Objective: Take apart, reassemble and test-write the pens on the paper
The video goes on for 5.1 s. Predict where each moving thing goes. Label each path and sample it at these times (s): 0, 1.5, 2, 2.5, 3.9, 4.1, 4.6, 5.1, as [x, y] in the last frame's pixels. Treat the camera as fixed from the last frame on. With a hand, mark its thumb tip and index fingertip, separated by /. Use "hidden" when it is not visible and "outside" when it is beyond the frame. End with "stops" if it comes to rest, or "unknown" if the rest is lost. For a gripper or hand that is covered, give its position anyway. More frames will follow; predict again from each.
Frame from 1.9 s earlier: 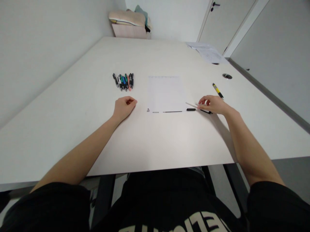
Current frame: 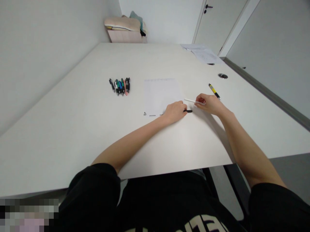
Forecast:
white pen barrel: [196, 102] [187, 101] [183, 103] [188, 99] [192, 97] [193, 97] [191, 98] [188, 101]
black pen grip sleeve: [188, 111] [172, 101] [174, 103] [181, 98] [185, 96] [185, 96] [183, 98] [181, 100]
thin ink refill: [170, 114] [170, 114] [170, 114] [170, 114] [171, 114] [167, 102] [164, 99] [167, 100]
left hand: [186, 111]/[185, 112] [170, 104]/[170, 102] [172, 105]/[173, 104] [166, 107]/[165, 107] [163, 112]/[163, 115] [160, 105]/[159, 107] [156, 101]/[155, 103] [160, 100]/[160, 103]
right hand: [196, 104]/[196, 103] [189, 102]/[188, 101] [183, 105]/[182, 104] [189, 101]/[188, 100] [193, 99]/[192, 98] [193, 99]/[193, 98] [192, 101]/[191, 99] [190, 102]/[188, 101]

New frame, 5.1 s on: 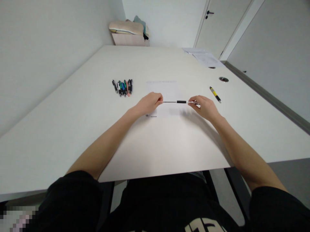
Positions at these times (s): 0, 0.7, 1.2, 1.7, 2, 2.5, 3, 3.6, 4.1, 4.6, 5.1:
white pen barrel: [188, 102] [186, 104] [185, 104] [184, 105] [183, 105] [184, 105] [184, 104] [180, 107] [177, 108] [176, 110] [175, 110]
black pen grip sleeve: [181, 102] [179, 103] [177, 104] [177, 104] [176, 105] [177, 104] [177, 104] [173, 106] [170, 108] [168, 110] [167, 110]
small pen spring: [154, 117] [154, 117] [154, 117] [154, 117] [154, 117] [154, 117] [154, 116] [156, 108] [159, 109] stops
left hand: [160, 102]/[160, 104] [166, 105]/[166, 103] [167, 103]/[167, 105] [168, 105]/[168, 106] [170, 106]/[170, 105] [154, 111]/[153, 112] [152, 116]/[152, 117] [152, 108]/[152, 109] [154, 110]/[155, 110] [156, 110]/[156, 111] [160, 110]/[159, 108]
right hand: [190, 104]/[189, 103] [187, 105]/[187, 104] [186, 106]/[185, 105] [185, 106]/[184, 105] [184, 106]/[184, 105] [185, 106]/[184, 105] [185, 106]/[184, 105] [181, 108]/[181, 107] [179, 109]/[178, 109] [177, 111]/[177, 110] [176, 111]/[175, 110]

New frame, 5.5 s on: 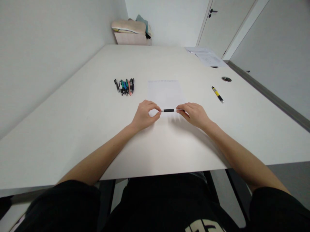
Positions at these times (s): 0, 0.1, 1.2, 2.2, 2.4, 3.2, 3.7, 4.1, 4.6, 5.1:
white pen barrel: [176, 110] [176, 110] [181, 106] [177, 108] [176, 109] stops
black pen grip sleeve: [169, 110] [168, 111] [174, 105] [169, 108] [168, 109] stops
metal pen tip cone: hidden hidden [146, 113] [161, 108] [161, 109] stops
left hand: [160, 112]/[160, 111] [160, 112]/[160, 112] [149, 115]/[148, 115] [161, 110]/[160, 108] [162, 110]/[161, 109] stops
right hand: [177, 111]/[177, 110] [177, 111]/[177, 110] [182, 107]/[182, 105] [178, 109]/[178, 108] [177, 110]/[177, 109] [177, 111]/[177, 110] [177, 110]/[177, 110] [177, 114]/[176, 109] stops

